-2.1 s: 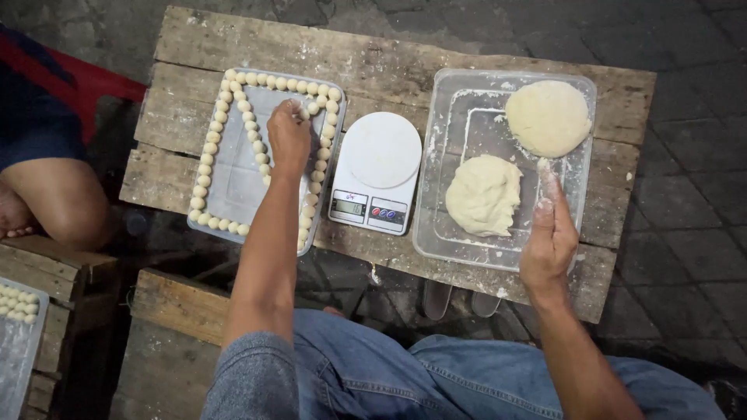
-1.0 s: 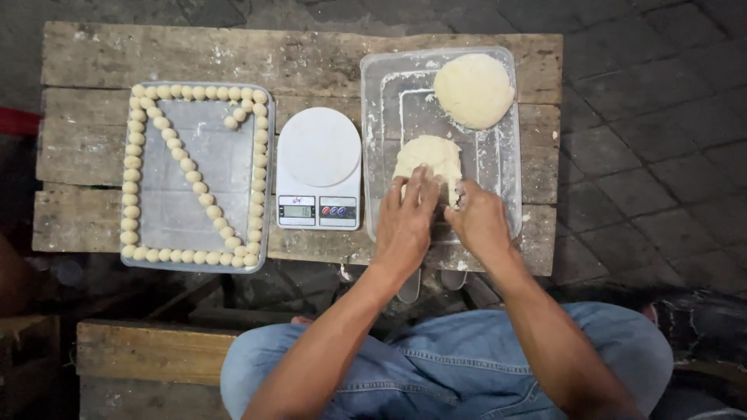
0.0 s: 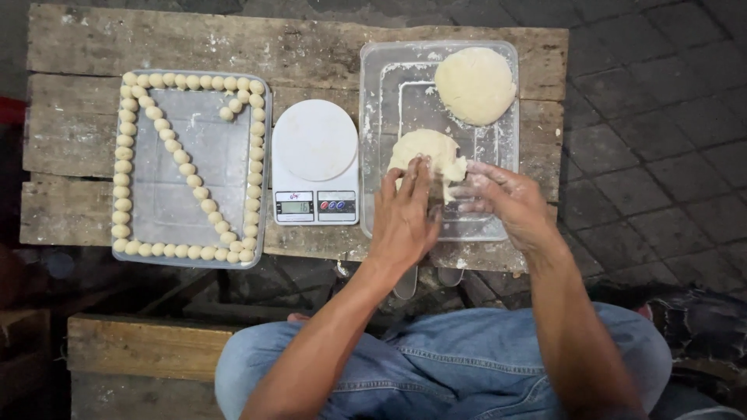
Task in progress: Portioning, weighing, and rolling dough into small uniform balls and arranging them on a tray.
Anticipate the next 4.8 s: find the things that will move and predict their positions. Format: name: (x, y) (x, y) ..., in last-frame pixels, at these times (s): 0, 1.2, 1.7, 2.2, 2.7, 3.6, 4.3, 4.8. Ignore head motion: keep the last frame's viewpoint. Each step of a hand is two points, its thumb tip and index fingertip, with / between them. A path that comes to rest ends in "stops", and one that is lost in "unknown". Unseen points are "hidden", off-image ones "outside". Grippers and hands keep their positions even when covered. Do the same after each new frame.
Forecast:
dough portion rolled into a ball: (455, 170) (391, 159) (324, 133) (308, 130) (316, 140) stops
left hand: (435, 211)/(427, 165) (415, 171)/(409, 162) (324, 155)/(313, 134) (314, 154)/(300, 139) (316, 161)/(291, 128) (439, 192)/(433, 161) (399, 154)/(395, 146) (308, 143)/(307, 134)
right hand: (473, 184)/(468, 166) (450, 202)/(445, 177) (447, 194)/(441, 178) (472, 181)/(479, 173) (441, 206)/(456, 187) (477, 177)/(473, 161) (475, 179)/(463, 154) (481, 174)/(468, 158)

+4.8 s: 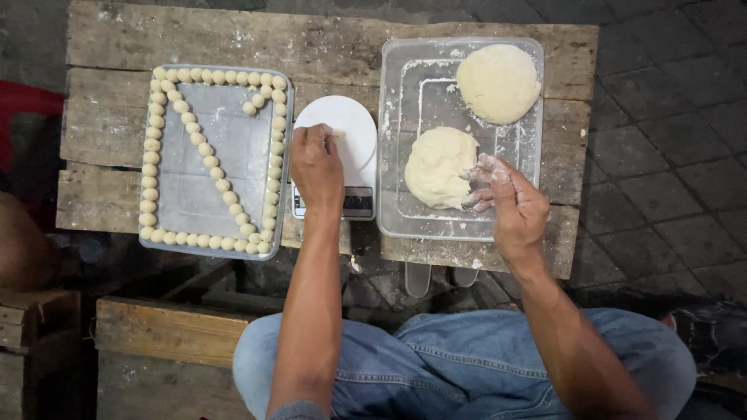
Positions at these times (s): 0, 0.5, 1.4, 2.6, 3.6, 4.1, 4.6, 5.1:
dough portion rolled into a ball: (331, 134) (316, 130) (306, 148) (471, 212) hidden hidden hidden hidden
left hand: (326, 140)/(325, 132) (321, 145)/(321, 129) (310, 154)/(305, 149) (467, 199)/(473, 199) (438, 178)/(467, 156) (469, 223)/(471, 211) (479, 239)/(480, 228) (451, 218)/(442, 203)
right hand: (500, 177)/(487, 160) (488, 173)/(484, 160) (484, 177)/(484, 163) (474, 207)/(475, 162) (431, 268)/(447, 206) (444, 254)/(466, 190) (476, 225)/(505, 172) (426, 259)/(428, 196)

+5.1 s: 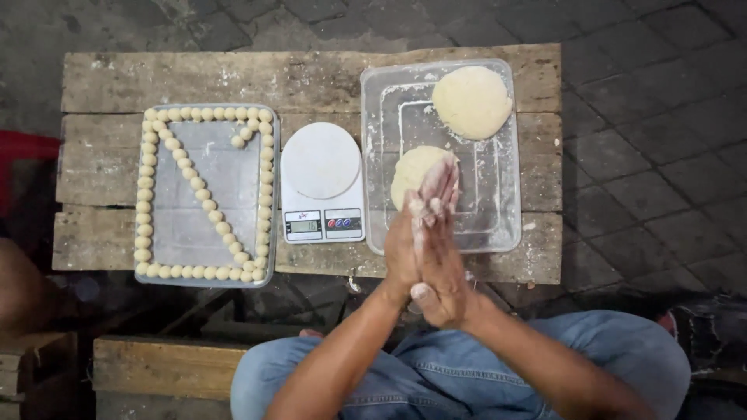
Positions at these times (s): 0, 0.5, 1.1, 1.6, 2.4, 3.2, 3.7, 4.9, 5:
dough portion rolled into a ball: hidden hidden hidden hidden (419, 282) (395, 313) (383, 298) (228, 147) (228, 149)
left hand: (439, 232)/(431, 217) (453, 217)/(476, 213) (437, 205)/(450, 205) (456, 246)/(467, 241) (429, 284)/(425, 273) (406, 320)/(397, 295) (395, 302)/(392, 286) (225, 147)/(223, 139) (225, 151)/(224, 141)
right hand: (417, 273)/(415, 212) (461, 229)/(453, 194) (425, 261)/(452, 204) (423, 273)/(415, 220) (474, 345)/(498, 307) outside (663, 333)/(680, 329) (480, 193)/(482, 185) (479, 193)/(480, 183)

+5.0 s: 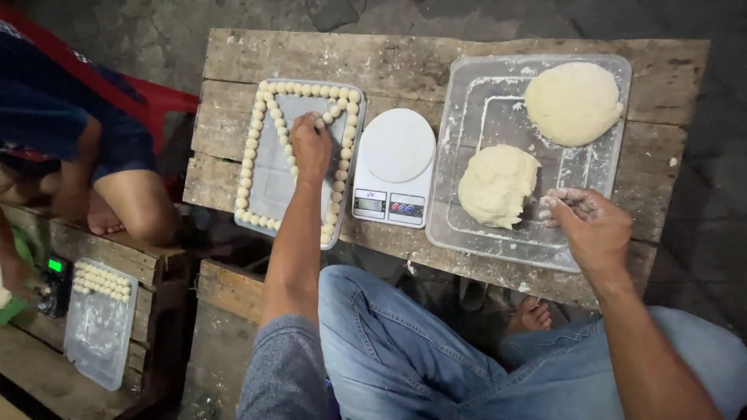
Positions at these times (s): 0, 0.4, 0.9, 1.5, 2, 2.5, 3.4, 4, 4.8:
left hand: (316, 124)/(316, 115) (322, 126)/(318, 112) (326, 128)/(320, 112) (326, 139)/(312, 122) (530, 281)/(521, 261) (484, 294)/(478, 276) (483, 296)/(472, 280) (459, 290)/(456, 285) (472, 271)/(469, 256)
right hand: (553, 201)/(556, 190) (551, 202)/(555, 193) (544, 202)/(550, 193) (546, 203)/(552, 193) (536, 240)/(531, 236) (542, 217)/(544, 207) (489, 286)/(494, 279) (509, 261)/(528, 248) (502, 219)/(519, 207)

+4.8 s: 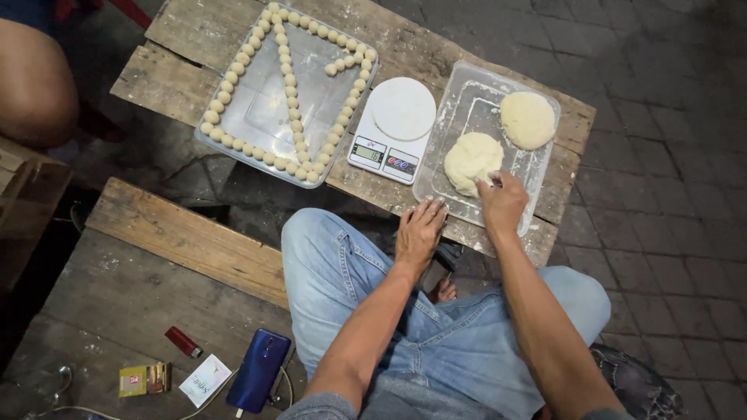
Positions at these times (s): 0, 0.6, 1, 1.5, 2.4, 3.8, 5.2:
small torn dough piece: hidden hidden (474, 217) (474, 220) (490, 188) (418, 107) (445, 110)
large rough dough lump: (474, 163) (476, 169) (478, 171) (482, 167) (524, 164) stops
left hand: (445, 223)/(445, 211) (446, 215)/(447, 215) (444, 214)/(447, 212) (450, 213)/(445, 213) (482, 203)/(470, 184) (401, 120)/(405, 111) (516, 174)/(509, 166)
right hand: (474, 186)/(489, 177) (474, 204)/(485, 193) (464, 224)/(475, 214) (474, 226)/(476, 219) (480, 213)/(477, 185) (532, 187)/(523, 176) (539, 186)/(507, 181)

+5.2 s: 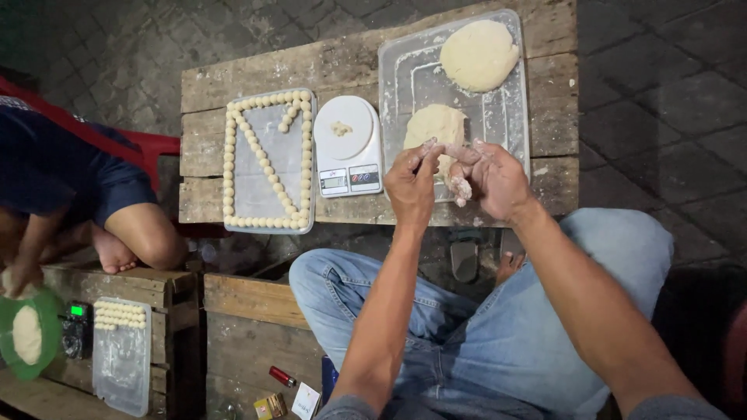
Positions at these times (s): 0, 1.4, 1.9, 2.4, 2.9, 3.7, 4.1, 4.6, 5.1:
small torn dough piece: (341, 128) (341, 128) (341, 128) (338, 132) (332, 135) (428, 171) (417, 190) (403, 215) (433, 183)
left hand: (439, 148)/(432, 143) (443, 190)/(437, 160) (434, 164)/(427, 160) (350, 143)/(335, 127) (336, 136)/(328, 136) (432, 178)/(423, 171) (421, 195)/(412, 191) (412, 215)/(404, 209) (440, 201)/(428, 179)
right hand: (485, 141)/(445, 156) (442, 163)/(446, 152) (443, 155)/(440, 152) (448, 157)/(459, 158) (447, 154)/(453, 154) (439, 164)/(443, 153) (442, 150)/(443, 144) (448, 186)/(449, 155) (434, 182)/(441, 163)

